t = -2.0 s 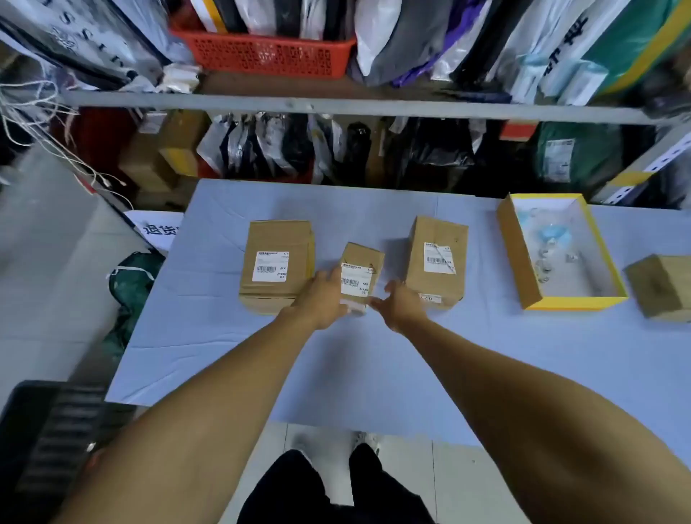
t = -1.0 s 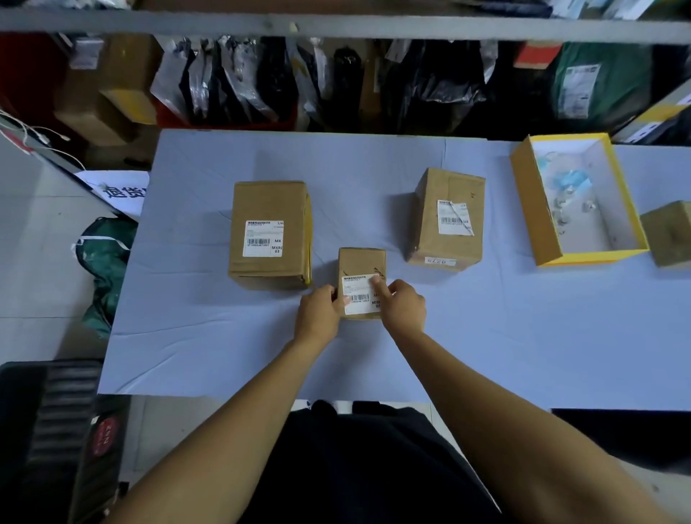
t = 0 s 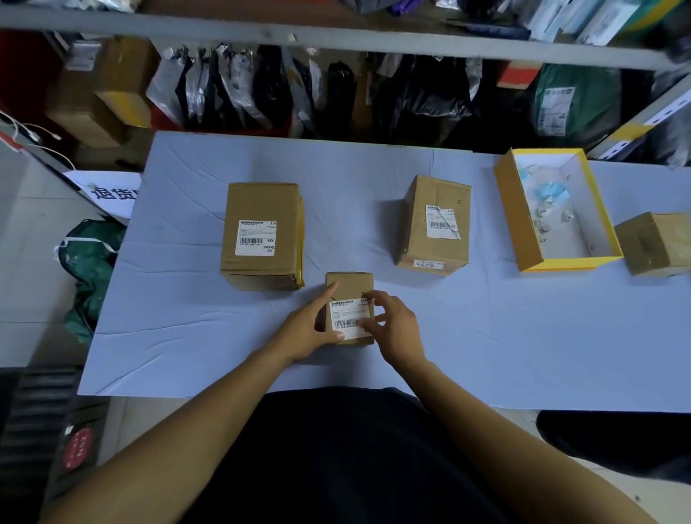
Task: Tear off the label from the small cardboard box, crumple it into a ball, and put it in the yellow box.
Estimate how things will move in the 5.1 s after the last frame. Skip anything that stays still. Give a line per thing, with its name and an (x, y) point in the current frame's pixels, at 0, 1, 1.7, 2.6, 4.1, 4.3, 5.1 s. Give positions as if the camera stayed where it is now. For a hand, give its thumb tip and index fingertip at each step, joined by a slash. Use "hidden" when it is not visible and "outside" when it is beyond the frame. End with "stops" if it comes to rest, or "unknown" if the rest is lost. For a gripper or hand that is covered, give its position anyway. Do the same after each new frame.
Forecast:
right hand: (362, 317)/(365, 295) (361, 317)/(365, 298) (362, 315)/(366, 297) (364, 310)/(362, 297) (363, 303)/(361, 302) stops

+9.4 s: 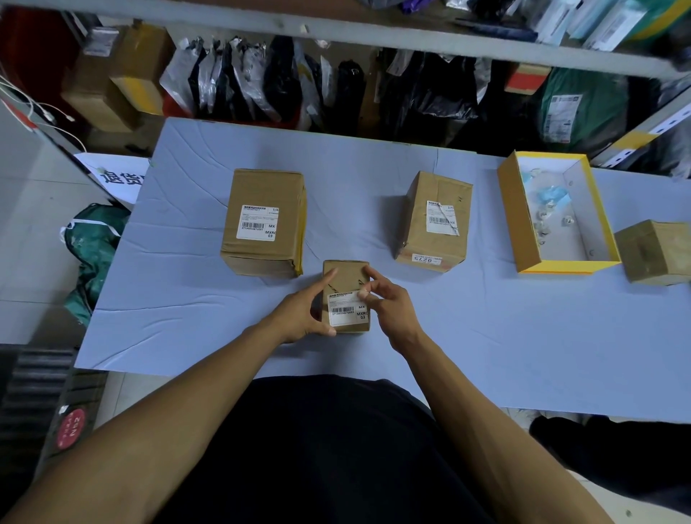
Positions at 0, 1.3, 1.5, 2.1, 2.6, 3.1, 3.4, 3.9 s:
white barcode label of the small box: (348, 309) (348, 307) (349, 308) (350, 310) (353, 301) (386, 209) (365, 230) (375, 226)
left hand: (334, 334)/(334, 268) (334, 336)/(334, 269) (334, 335)/(334, 268) (333, 336)/(333, 269) (334, 338)/(334, 269) (339, 325)/(323, 247) (339, 329)/(328, 254) (344, 277)/(331, 257)
right hand: (360, 292)/(362, 299) (363, 291)/(363, 296) (365, 290)/(365, 295) (366, 296)/(370, 300) (372, 288)/(374, 294) (351, 283)/(378, 229) (334, 320)/(363, 247) (345, 273)/(376, 233)

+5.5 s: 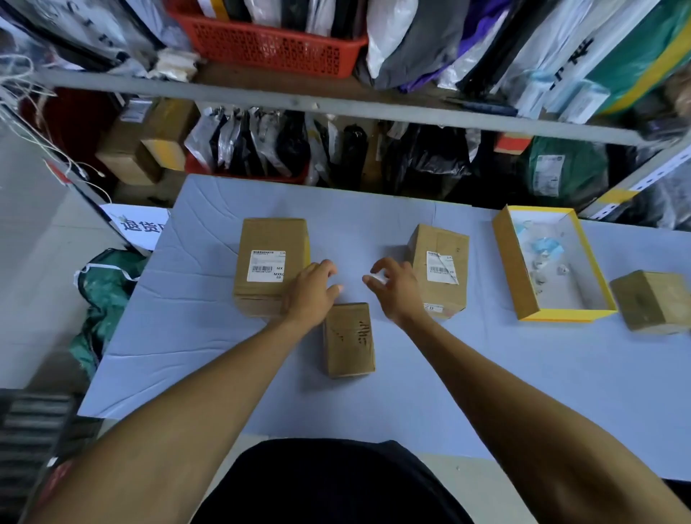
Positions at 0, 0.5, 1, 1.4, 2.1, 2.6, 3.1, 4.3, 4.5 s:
white barcode label of the small box: hidden (356, 239) (362, 238) (353, 234) (353, 230) (343, 226) (351, 211) (375, 213) hidden
left hand: (339, 284)/(332, 274) (344, 233)/(343, 238) (355, 248)/(351, 252) (351, 240)/(340, 226) (364, 235)/(349, 214) (353, 215)/(342, 222) (343, 205)/(343, 210) (374, 219)/(372, 210) (408, 227)/(405, 224)
right hand: (364, 275)/(371, 273) (370, 223)/(375, 231) (369, 227)/(367, 227) (363, 239)/(369, 237) (362, 218)/(358, 227) (345, 231)/(354, 221) (357, 209)/(354, 210) (377, 216)/(382, 216) (429, 218)/(419, 227)

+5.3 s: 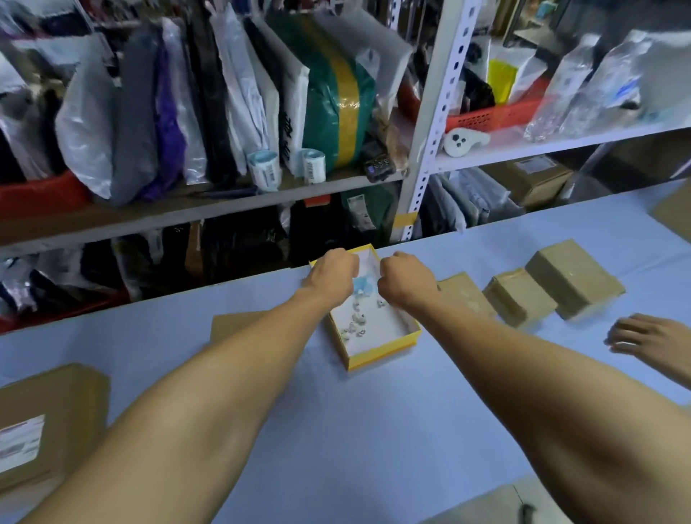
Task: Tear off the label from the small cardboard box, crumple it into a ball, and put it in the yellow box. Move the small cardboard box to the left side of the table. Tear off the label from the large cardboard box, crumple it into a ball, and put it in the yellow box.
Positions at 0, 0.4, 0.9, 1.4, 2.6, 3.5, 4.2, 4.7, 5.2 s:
small cardboard box: (152, 486) (152, 486) (152, 486) (152, 486) outside outside outside stops
large cardboard box with label: (43, 434) (43, 434) (43, 434) (43, 434) (43, 434) (43, 434) (43, 434) (94, 451) (119, 498)
left hand: (339, 277)/(350, 274) (364, 265)/(369, 268) (340, 313)/(323, 277) (152, 500)/(117, 428) outside outside outside outside/(18, 462) outside/(61, 497)
right hand: (387, 275)/(389, 277) (403, 272)/(404, 274) (369, 287)/(367, 278) (191, 439)/(197, 414) outside outside outside/(23, 379) outside/(67, 456) outside/(91, 507)

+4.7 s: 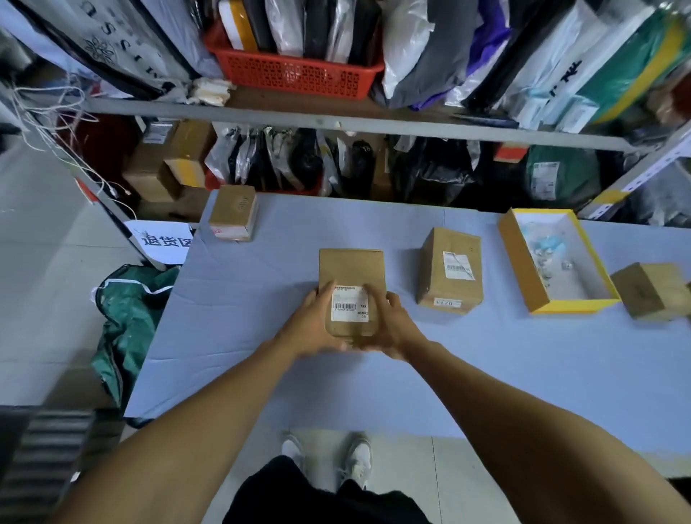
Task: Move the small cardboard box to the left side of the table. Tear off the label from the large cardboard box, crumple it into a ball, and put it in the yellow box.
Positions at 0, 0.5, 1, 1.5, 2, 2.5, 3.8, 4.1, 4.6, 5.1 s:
large cardboard box with label: (352, 295) (356, 336) stops
left hand: (348, 346)/(332, 278) (356, 377)/(347, 315) stops
right hand: (350, 348)/(363, 287) (367, 347)/(367, 329) (369, 349)/(370, 332) (373, 349)/(367, 333) (376, 342)/(370, 330) (375, 343)/(371, 331) (372, 350)/(367, 331) (370, 346)/(365, 334) (370, 343)/(368, 330) (376, 327)/(374, 335)

